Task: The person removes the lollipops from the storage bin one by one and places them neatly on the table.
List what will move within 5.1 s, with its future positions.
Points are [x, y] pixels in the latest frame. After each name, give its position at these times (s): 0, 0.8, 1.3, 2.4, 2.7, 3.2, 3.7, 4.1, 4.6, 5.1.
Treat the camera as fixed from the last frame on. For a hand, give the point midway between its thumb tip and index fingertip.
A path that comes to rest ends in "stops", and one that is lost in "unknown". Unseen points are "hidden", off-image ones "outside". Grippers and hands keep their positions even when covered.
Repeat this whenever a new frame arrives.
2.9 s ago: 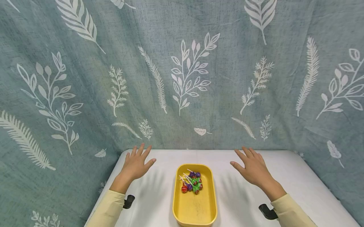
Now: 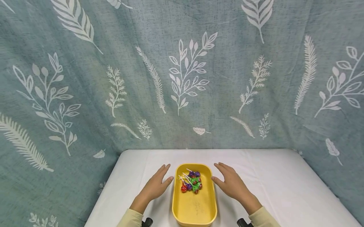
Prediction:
left hand: [176, 168] [178, 174] [180, 177] stops
right hand: [216, 168] [208, 173] [205, 175] [197, 176] [197, 176] [196, 177] [197, 178] [196, 179] [199, 178] [199, 177]

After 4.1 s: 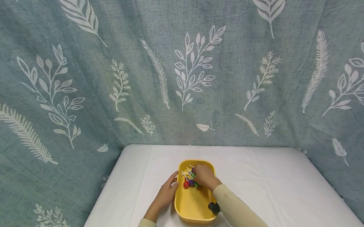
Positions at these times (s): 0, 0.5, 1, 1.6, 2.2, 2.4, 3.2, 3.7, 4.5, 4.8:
green lollipop: [194, 178] [194, 177] [197, 174] [202, 170] [208, 168] [213, 167] [231, 171] [236, 176] [232, 178] [233, 178]
right hand: [199, 175] [202, 174] [202, 174] [204, 170] [212, 166] [216, 164] [232, 168] [237, 173] [235, 175] [235, 176]

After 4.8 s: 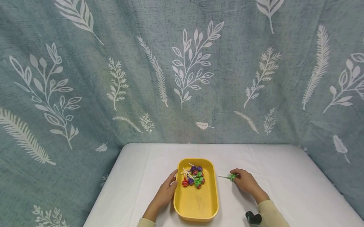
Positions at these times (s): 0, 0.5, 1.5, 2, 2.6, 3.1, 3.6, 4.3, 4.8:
right hand: [235, 174] [234, 169] [223, 164] [217, 163] [210, 163] [203, 166] [199, 169] [200, 180] [202, 180]

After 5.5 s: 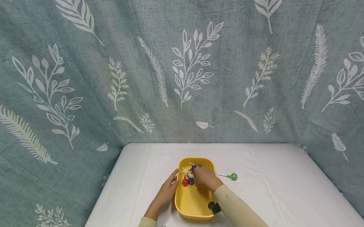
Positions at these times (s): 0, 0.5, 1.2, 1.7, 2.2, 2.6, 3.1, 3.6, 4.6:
green lollipop: hidden [197, 177] [197, 176] [198, 175] [200, 174] [202, 174] [207, 173] [214, 174] [230, 175]
right hand: [202, 178] [201, 175] [201, 175] [203, 173] [206, 172] [208, 172] [212, 171] [218, 171] [233, 172]

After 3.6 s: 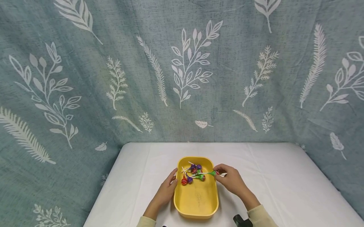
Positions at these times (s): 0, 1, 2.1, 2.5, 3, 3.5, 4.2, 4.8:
green lollipop: [213, 173] [228, 174] [231, 181] stops
right hand: [217, 170] [232, 171] [236, 179] [236, 179] [237, 179] [238, 174] [227, 168] [217, 165]

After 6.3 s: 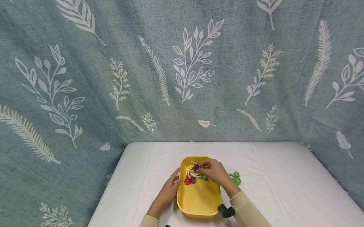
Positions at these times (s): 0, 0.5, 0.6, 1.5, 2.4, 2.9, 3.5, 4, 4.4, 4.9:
purple lollipop: [193, 179] [193, 179] [193, 179] [191, 178] [193, 172] [196, 167] [209, 169] [218, 171] [223, 175] [234, 176]
right hand: [203, 166] [198, 167] [197, 169] [198, 178] [198, 172] [201, 166] [212, 167] [221, 169] [226, 171] [237, 172]

